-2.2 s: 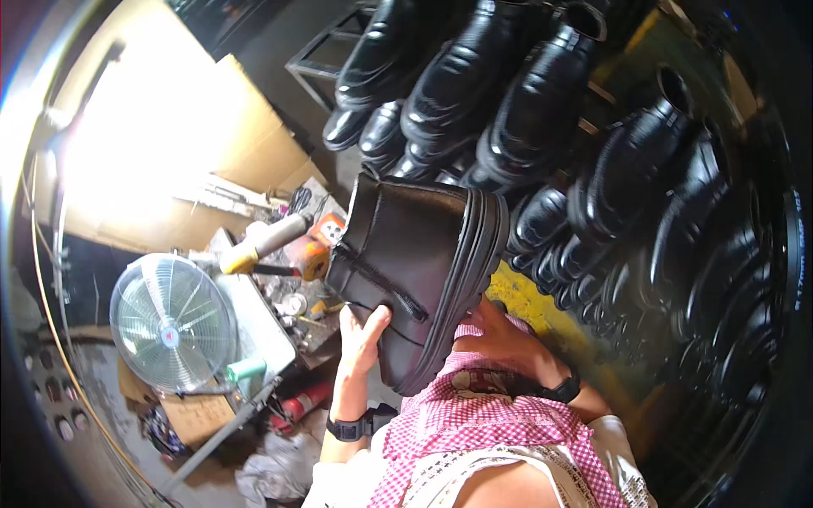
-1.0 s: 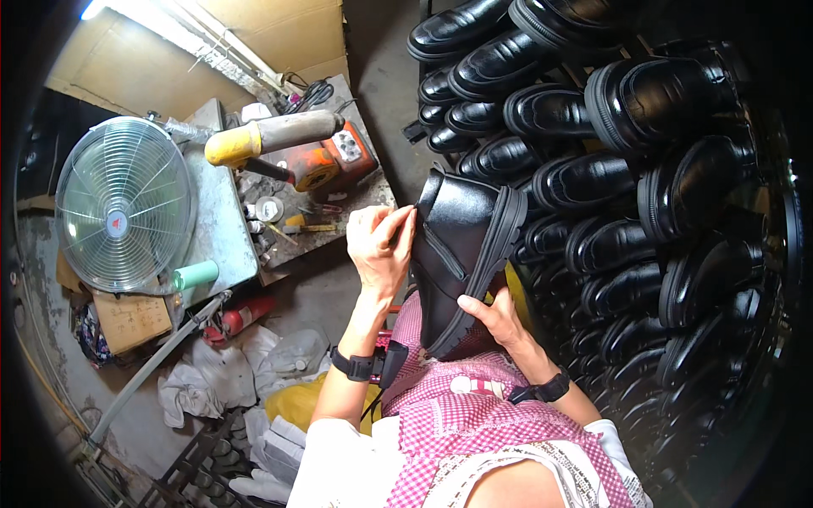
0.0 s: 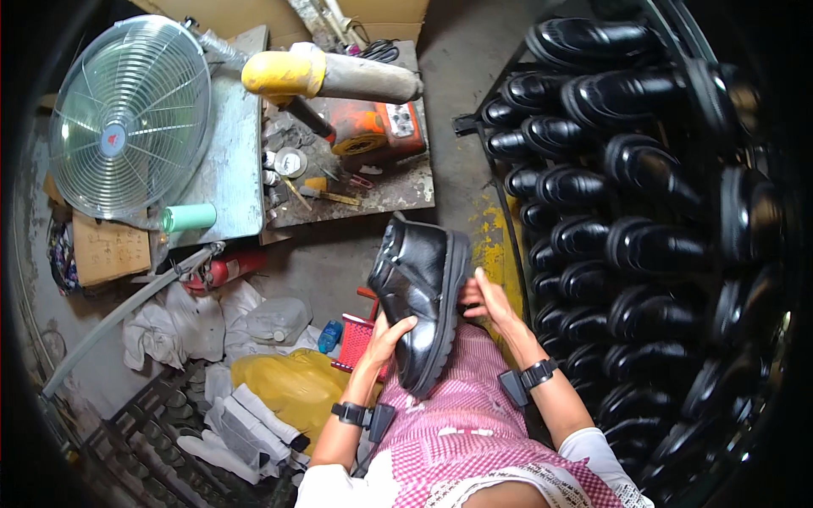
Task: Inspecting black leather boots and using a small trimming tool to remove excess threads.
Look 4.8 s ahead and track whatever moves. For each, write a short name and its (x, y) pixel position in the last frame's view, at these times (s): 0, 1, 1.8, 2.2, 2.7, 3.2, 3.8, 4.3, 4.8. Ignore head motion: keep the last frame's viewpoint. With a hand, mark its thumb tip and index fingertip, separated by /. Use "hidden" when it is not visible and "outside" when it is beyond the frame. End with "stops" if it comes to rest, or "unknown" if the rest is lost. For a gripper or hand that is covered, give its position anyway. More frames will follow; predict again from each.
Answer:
black leather ankle boot: (419, 298) (393, 322) (523, 258) (485, 301) (533, 394) (546, 416) (556, 380) (565, 367) (561, 360)
small pink thread snips: (360, 182) (396, 207) (627, 362) (651, 416) (666, 484) (661, 501) outside hidden hidden
left hand: (413, 320)/(412, 305) (393, 344)/(388, 333) (570, 332)/(550, 274) (499, 324)/(495, 281) (509, 425)/(517, 376) (525, 447)/(535, 399) (556, 395)/(571, 342) (557, 373)/(576, 323) (543, 373)/(563, 322)
right hand: (472, 277)/(461, 282) (401, 222)/(405, 223) (548, 336)/(537, 317) (589, 358)/(568, 346) (600, 417)/(612, 409) (613, 430)/(624, 426) (636, 455)/(645, 448) unknown

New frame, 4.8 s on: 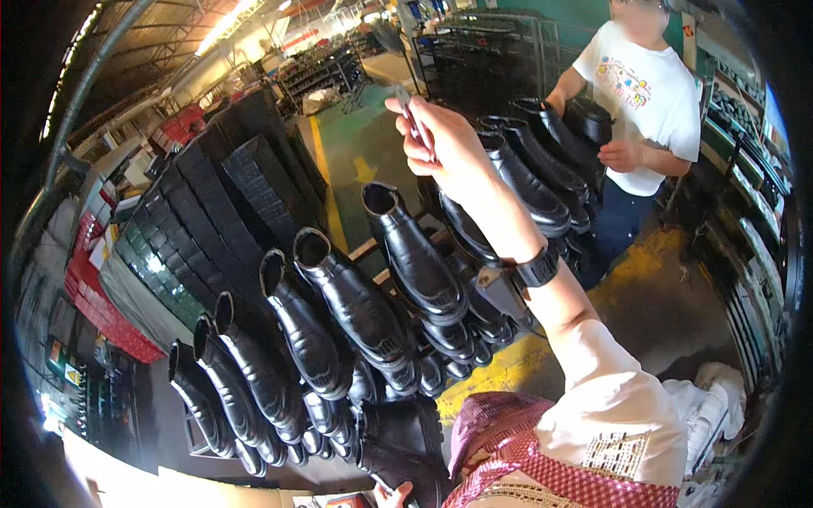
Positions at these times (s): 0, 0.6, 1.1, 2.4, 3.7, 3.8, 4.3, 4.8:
black leather ankle boot: (400, 448) (407, 461) (407, 465) (377, 467) (383, 485) (380, 491) (375, 483) (374, 482)
small pink thread snips: (413, 121) (424, 142) (422, 144) (402, 437) (399, 420) (393, 441) hidden hidden
left hand: (396, 473)/(375, 458) (412, 496)/(383, 484) (420, 497)/(389, 486) (425, 505)/(368, 499) outside outside (395, 507)/(398, 505) (374, 504)/(363, 507)
right hand: (416, 102)/(391, 111) (431, 127)/(401, 133) (437, 127)/(398, 128) (391, 445)/(390, 448) (389, 425)/(398, 433) (383, 446)/(395, 452) (421, 490)/(404, 480) (434, 488)/(405, 469)

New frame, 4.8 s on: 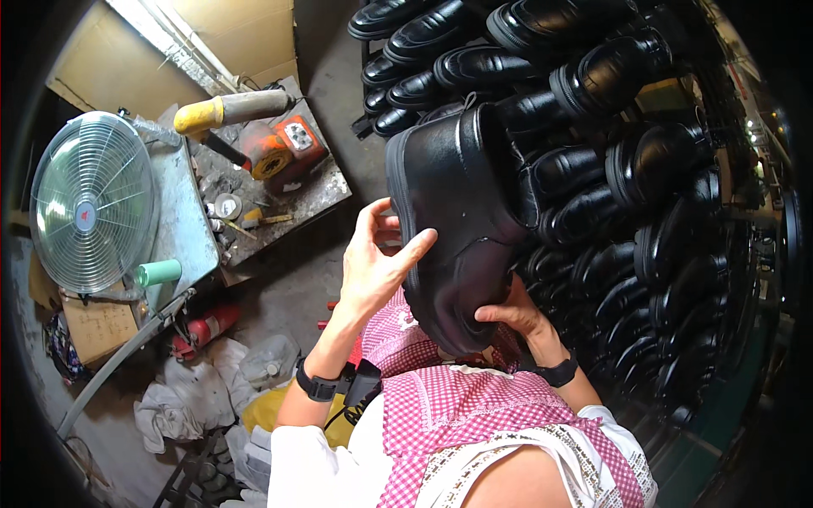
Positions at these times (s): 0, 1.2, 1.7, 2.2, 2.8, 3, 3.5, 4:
black leather ankle boot: (457, 222) (462, 224) (487, 187) (487, 191) (519, 322) (516, 322) (521, 279) (502, 277)
left hand: (427, 235)/(391, 203) (474, 168)/(460, 155) (473, 121)/(463, 110) (436, 131)/(426, 122) (486, 209)/(472, 191) (519, 237)/(497, 215) (451, 247)/(438, 223) (428, 244)/(420, 225)
right hand: (474, 319)/(470, 256) (469, 296)/(486, 226) (459, 310)/(485, 251) (458, 320)/(476, 271) (511, 361)/(529, 326) (508, 353)/(518, 319) (513, 348)/(511, 316) (503, 339)/(490, 314)

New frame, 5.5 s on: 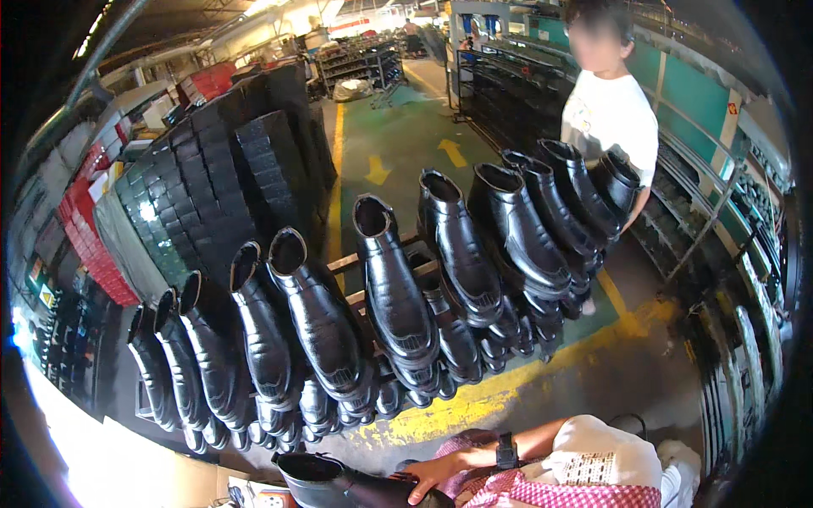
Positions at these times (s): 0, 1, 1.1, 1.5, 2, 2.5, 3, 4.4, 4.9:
black leather ankle boot: (353, 485) (320, 493) (324, 492) (321, 484) (308, 483) (288, 492) (251, 502) (142, 366) (142, 366)
left hand: outside/(325, 501) outside outside/(289, 507) outside/(292, 500) (298, 497)/(283, 495) outside (281, 506)/(275, 504) (147, 357)/(122, 341) (162, 359)/(138, 350)
right hand: (417, 506)/(388, 496) (359, 507)/(333, 485) (364, 506)/(338, 483) (368, 499)/(346, 480) (355, 496)/(341, 482) (353, 506)/(332, 484) outside/(272, 481) (360, 461)/(362, 447) (363, 467)/(361, 455)

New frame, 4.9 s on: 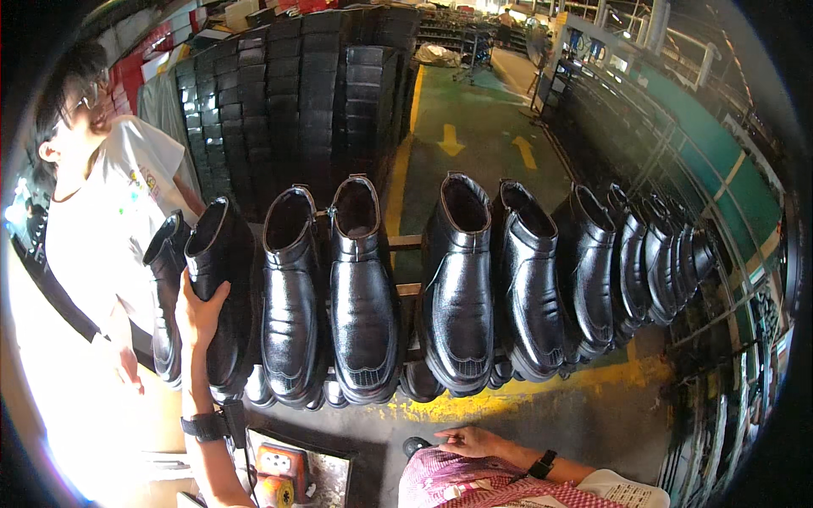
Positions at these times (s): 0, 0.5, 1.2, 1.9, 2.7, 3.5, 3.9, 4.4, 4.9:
black leather ankle boot: (222, 292) (182, 347) (359, 477) (371, 473) (375, 468) (410, 463) (415, 454) (417, 453) (411, 457)
small pink thread snips: (451, 438) (462, 440) (482, 443) hidden hidden hidden hidden hidden hidden
left hand: (224, 285)/(184, 263) (159, 369)/(153, 360) (363, 496)/(337, 490) (389, 494)/(343, 498) (340, 505)/(335, 491) (359, 500)/(353, 488) (363, 507)/(356, 497) (374, 491)/(359, 485) (385, 478)/(347, 481)
right hand: (443, 449)/(436, 434) (450, 440)/(439, 435) (463, 467)/(441, 448) (439, 498)/(414, 458) (439, 486)/(412, 444) (461, 471)/(437, 465) (460, 456)/(444, 459) (457, 446)/(444, 462) (471, 450)/(454, 459)

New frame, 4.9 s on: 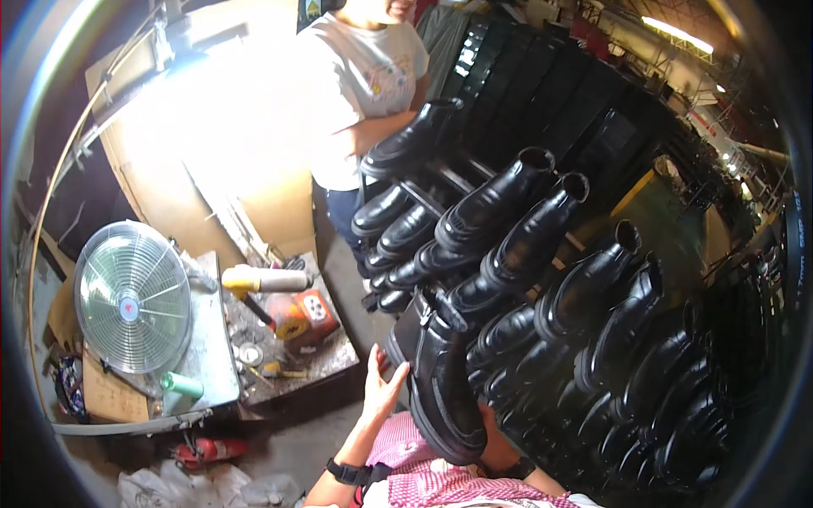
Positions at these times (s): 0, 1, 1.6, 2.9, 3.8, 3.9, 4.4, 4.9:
black leather ankle boot: (436, 375) (418, 371) (422, 392) (417, 388) stops
small pink thread snips: hidden hidden (434, 392) (486, 366) (467, 368) stops
left hand: (406, 367)/(375, 345) (388, 366)/(412, 367) (400, 378)/(397, 373) (390, 380)/(394, 374) (391, 384)/(392, 377) stops
right hand: (479, 408)/(460, 404) (471, 398)/(455, 400) (440, 400)/(445, 386) (487, 368)/(486, 361) (462, 373)/(470, 363) (463, 374)/(470, 363) (460, 372)/(466, 361) (458, 370)/(463, 359)

